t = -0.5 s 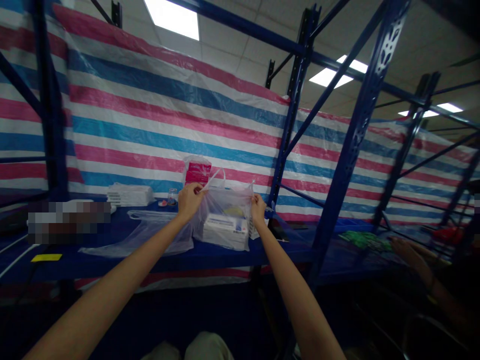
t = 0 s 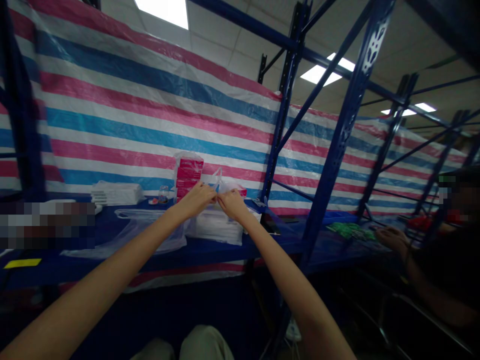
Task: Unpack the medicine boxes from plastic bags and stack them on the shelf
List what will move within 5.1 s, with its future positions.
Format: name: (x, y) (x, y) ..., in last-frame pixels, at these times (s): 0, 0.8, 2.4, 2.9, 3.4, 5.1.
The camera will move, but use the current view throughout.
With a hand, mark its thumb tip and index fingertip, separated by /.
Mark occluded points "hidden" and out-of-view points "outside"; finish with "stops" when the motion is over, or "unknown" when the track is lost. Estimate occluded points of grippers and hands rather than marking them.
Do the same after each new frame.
smiley-face plastic bag: (216, 212) (216, 237) (205, 230) (204, 230) (206, 226) (198, 222)
stack of white and blue medicine boxes: (218, 225) (218, 225) (218, 225) (218, 225) (215, 218) (242, 200)
left hand: (215, 200)/(215, 202) (193, 219)/(201, 215) (191, 208)/(185, 215) (188, 212)/(195, 206) (186, 193)/(196, 197) (222, 220)/(222, 217)
right hand: (218, 199)/(217, 199) (240, 231)/(239, 229) (226, 223)/(222, 219) (212, 210)/(213, 197) (202, 220)/(206, 197) (240, 186)/(250, 175)

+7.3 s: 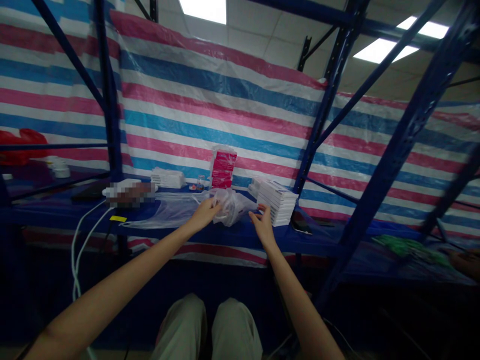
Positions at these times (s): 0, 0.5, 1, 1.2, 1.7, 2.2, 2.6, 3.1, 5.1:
smiley-face plastic bag: (229, 206) (240, 211) (249, 222) (244, 217) (248, 220) (253, 260) (253, 249) (252, 257) (171, 210)
left hand: (226, 205)/(227, 207) (237, 201)/(237, 203) (205, 169)/(210, 166) (203, 167)/(210, 162) (209, 231)/(222, 222) (216, 217)/(224, 218) (206, 209)/(213, 212) (237, 249)/(237, 242) (171, 220)/(139, 232)
right hand: (251, 209)/(256, 204) (249, 211)/(246, 206) (315, 200)/(316, 204) (299, 200)/(301, 203) (297, 203)/(302, 203) unknown

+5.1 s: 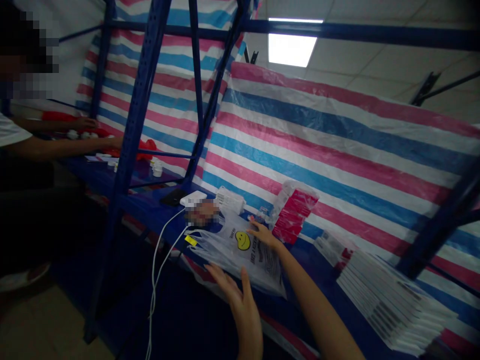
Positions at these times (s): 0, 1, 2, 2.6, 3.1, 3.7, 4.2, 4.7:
smiley-face plastic bag: (241, 248) (258, 253) stops
stack of white medicine boxes: (229, 201) (229, 201) (234, 203) (238, 199) (283, 205) (364, 318) (397, 337) (395, 339)
plain translucent plastic bag: (229, 200) (229, 200) (233, 202) (236, 199) (276, 203) (339, 300) (354, 309) (353, 304)
left hand: (244, 266)/(208, 265) (278, 202)/(290, 188) (232, 203)/(238, 198) (240, 204)/(240, 193) (283, 210)/(285, 200) (372, 325)/(361, 299) (349, 294)/(336, 276) (347, 287)/(334, 271)
right hand: (249, 230)/(250, 223) (303, 234)/(291, 235) (298, 234)/(289, 240) (297, 234)/(287, 240) (311, 233)/(308, 226) (400, 343)/(387, 313) (388, 286)/(358, 272) (374, 295)/(363, 288)

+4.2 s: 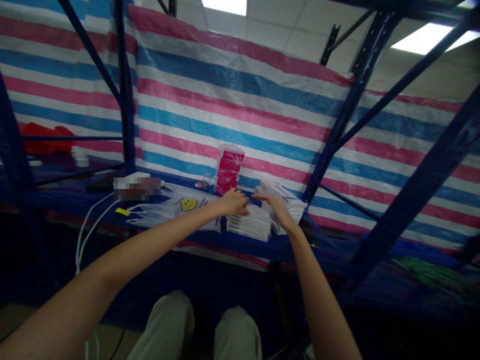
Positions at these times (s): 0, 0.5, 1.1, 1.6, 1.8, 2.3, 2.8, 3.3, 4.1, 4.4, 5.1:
plain translucent plastic bag: (250, 220) (249, 218) (256, 219) (240, 221) (246, 218) (248, 232) stops
left hand: (249, 213)/(244, 206) (243, 208)/(240, 202) (238, 212)/(237, 193) (220, 190)/(222, 182) (244, 233)/(252, 232) (222, 226)/(236, 222) (226, 236)/(227, 237) (224, 206)/(230, 205) (225, 216)/(228, 210) (227, 214)/(232, 202) (231, 218)/(237, 203)
right hand: (264, 199)/(251, 197) (262, 208)/(258, 207) (291, 215)/(291, 205) (260, 225)/(256, 219) (253, 235)/(250, 232) (269, 241)/(266, 233) (275, 231)/(271, 225) (276, 225)/(269, 214) (269, 226)/(263, 223) (268, 235)/(268, 226) (249, 229)/(240, 202)

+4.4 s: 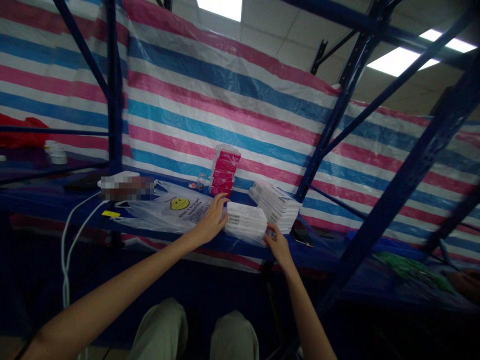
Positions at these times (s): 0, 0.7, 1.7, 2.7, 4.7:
stack of white medicine boxes: (246, 221) (245, 221) (257, 196) (248, 193) (286, 190)
plain translucent plastic bag: (245, 233) (247, 233) (245, 224) (239, 217) (239, 217)
left hand: (227, 215)/(232, 203) (229, 220)/(237, 204) (231, 215)/(232, 207) (241, 200)/(243, 176) (298, 213)/(285, 194)
right hand: (266, 236)/(265, 227) (247, 230)/(238, 204) (255, 198)/(264, 179) (247, 201)/(259, 179) (280, 183)/(291, 169)

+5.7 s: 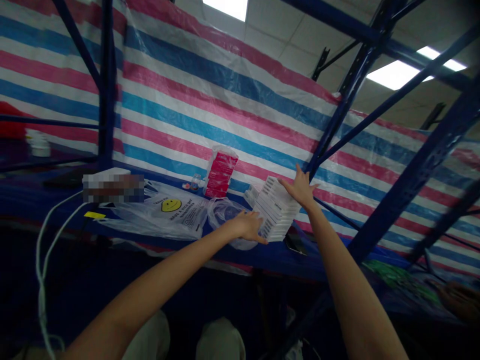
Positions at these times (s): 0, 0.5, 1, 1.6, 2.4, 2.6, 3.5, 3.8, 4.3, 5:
plain translucent plastic bag: (229, 218) (246, 225) (262, 233) (260, 236) (240, 220) (239, 222) (239, 241) (241, 244) (257, 267) (234, 204)
left hand: (271, 246)/(268, 225) (261, 228)/(259, 231) unknown
right hand: (280, 181)/(297, 167) (272, 246)/(270, 239) (274, 240)/(274, 226) (277, 236)/(283, 231) (278, 212)/(285, 217) (272, 222)/(277, 226) (251, 270)/(242, 269) (244, 274)/(240, 270) (259, 289)/(263, 293) (257, 229)/(260, 223)

